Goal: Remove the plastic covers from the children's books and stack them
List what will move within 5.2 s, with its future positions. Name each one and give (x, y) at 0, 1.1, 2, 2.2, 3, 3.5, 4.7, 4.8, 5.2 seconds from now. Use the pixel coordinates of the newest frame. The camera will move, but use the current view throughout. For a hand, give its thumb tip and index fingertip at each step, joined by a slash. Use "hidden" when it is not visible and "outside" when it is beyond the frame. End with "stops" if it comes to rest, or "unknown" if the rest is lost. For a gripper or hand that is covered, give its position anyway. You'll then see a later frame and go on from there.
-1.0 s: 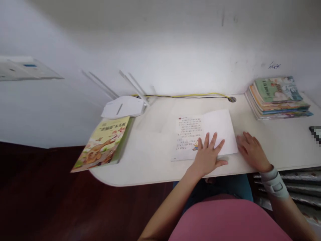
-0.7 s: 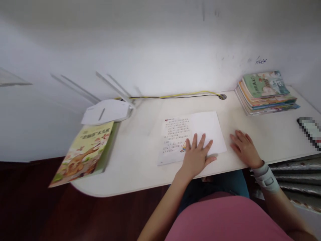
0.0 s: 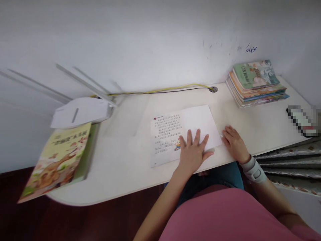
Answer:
light blue children's book: (185, 135) (186, 136) (187, 137) (188, 136) (190, 134) (192, 134) (196, 132) stops
clear plastic book cover: (189, 135) (189, 135) (193, 136) (193, 137) (194, 135) stops
left hand: (211, 152)/(208, 136) (213, 152)/(209, 136) (215, 156)/(212, 139) (215, 155)/(212, 139) (215, 153)/(213, 137) (207, 145)/(202, 131) (206, 148)/(200, 130) (207, 148)/(201, 131) (208, 148)/(205, 133)
right hand: (223, 138)/(220, 132) (228, 135)/(225, 124) (221, 142)/(224, 124) (221, 142)/(225, 124) (222, 141)/(225, 124) (223, 139)/(223, 125) (223, 140)/(224, 124) (222, 140)/(224, 124) (223, 141)/(223, 126)

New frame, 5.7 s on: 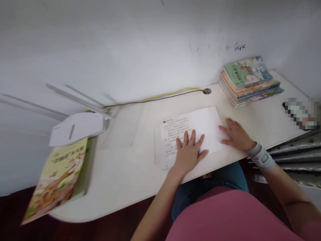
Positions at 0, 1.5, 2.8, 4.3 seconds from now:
clear plastic book cover: (193, 137) (198, 134) stops
right hand: (221, 141)/(220, 127) (221, 142)/(220, 126) (200, 154)/(198, 140) (199, 157)/(195, 142)

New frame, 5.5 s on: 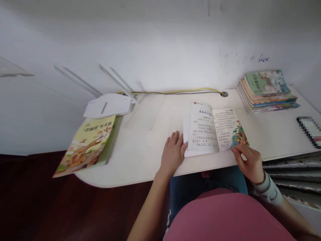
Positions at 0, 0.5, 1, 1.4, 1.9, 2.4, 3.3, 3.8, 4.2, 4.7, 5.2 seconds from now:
light blue children's book: (215, 131) (214, 133) (215, 130) (221, 129) (219, 129) (219, 130) (221, 133) (222, 134) (222, 134) (221, 135) (219, 134)
left hand: (187, 144)/(183, 134) (187, 145)/(183, 135) (185, 144)/(185, 134) (185, 143)/(184, 134) (189, 144)/(185, 135) (189, 145)/(185, 135) (193, 125)/(190, 116) (192, 124)/(188, 115) (190, 123)/(191, 120) (185, 119)/(185, 113) (179, 116)/(182, 114)
right hand: (235, 154)/(232, 155) (203, 154)/(201, 139) (187, 157)/(183, 139) (203, 149)/(200, 135) (202, 148)/(198, 137) (200, 118)/(199, 105) (200, 121)/(202, 116) (200, 124)/(204, 121) (200, 126)/(200, 122) (200, 122)/(198, 119) (208, 149)/(208, 131)

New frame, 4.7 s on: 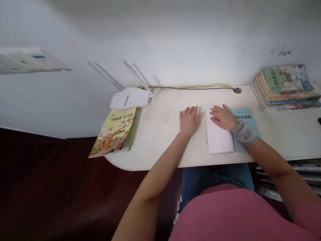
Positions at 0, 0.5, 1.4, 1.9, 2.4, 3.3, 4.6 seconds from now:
light blue children's book: (233, 131) (231, 130) (231, 130) (230, 129) (231, 130) (227, 131) (229, 119)
clear plastic book cover: (220, 131) (220, 130) (220, 130) (219, 130) (219, 131) (219, 132) (230, 118)
left hand: (198, 113)/(198, 108) (193, 110)/(194, 108) (191, 112)/(192, 108) (187, 116)/(191, 109) (187, 116)/(190, 112) (186, 116)/(183, 112) (235, 117)/(232, 102)
right hand: (212, 116)/(210, 114) (219, 144)/(220, 126) (220, 126)/(224, 111) (219, 126)/(219, 109) (221, 126)/(216, 114) (216, 138)/(219, 121) (267, 116)/(243, 117)

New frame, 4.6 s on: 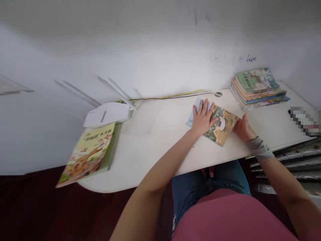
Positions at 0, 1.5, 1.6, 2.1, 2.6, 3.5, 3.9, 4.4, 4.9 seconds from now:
light blue children's book: (213, 121) (210, 127) (209, 127) (207, 127) (209, 128) (207, 129) (207, 130) (207, 127) (206, 126)
clear plastic book cover: (213, 120) (209, 124) (209, 126) (207, 127) (209, 128) (207, 129) (207, 130) (207, 127) (206, 126)
left hand: (218, 119)/(213, 105) (187, 114)/(188, 105) (193, 115)/(192, 106) (209, 124)/(204, 114) (198, 122)/(193, 116) (198, 121)/(197, 117) (187, 119)/(184, 121) (191, 117)/(189, 112) (189, 116)/(188, 116)
right hand: (245, 114)/(226, 117) (222, 110)/(220, 105) (222, 111)/(219, 107) (205, 119)/(205, 110) (212, 122)/(211, 114) (210, 118)/(210, 115) (210, 118)/(211, 116) (210, 115)/(211, 113) (219, 110)/(221, 114)

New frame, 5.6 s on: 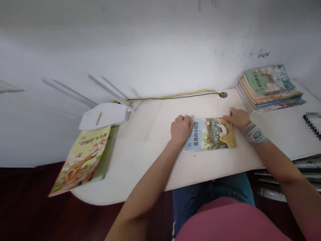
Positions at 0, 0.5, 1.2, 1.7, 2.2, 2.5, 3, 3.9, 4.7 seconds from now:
light blue children's book: (210, 134) (210, 134) (212, 137) (211, 135) (239, 92) (263, 78) (264, 79) (272, 79) (272, 79)
clear plastic book cover: (210, 134) (210, 134) (212, 137) (211, 135) (239, 92) (263, 78) (264, 79) (272, 79) (272, 79)
left hand: (192, 123)/(191, 119) (194, 123)/(200, 119) (195, 117)/(192, 123) (192, 135)/(189, 135) (212, 99)/(209, 98) (240, 84)/(240, 83) (246, 81)/(244, 79) (173, 124)/(176, 124) (144, 132)/(148, 125)
right hand: (223, 116)/(229, 115) (222, 123)/(218, 120) (227, 125)/(225, 118) (226, 124)/(224, 119) (232, 117)/(227, 116) (232, 118)/(227, 117) (230, 117)/(227, 116) (233, 117)/(229, 116) (227, 121)/(226, 115)

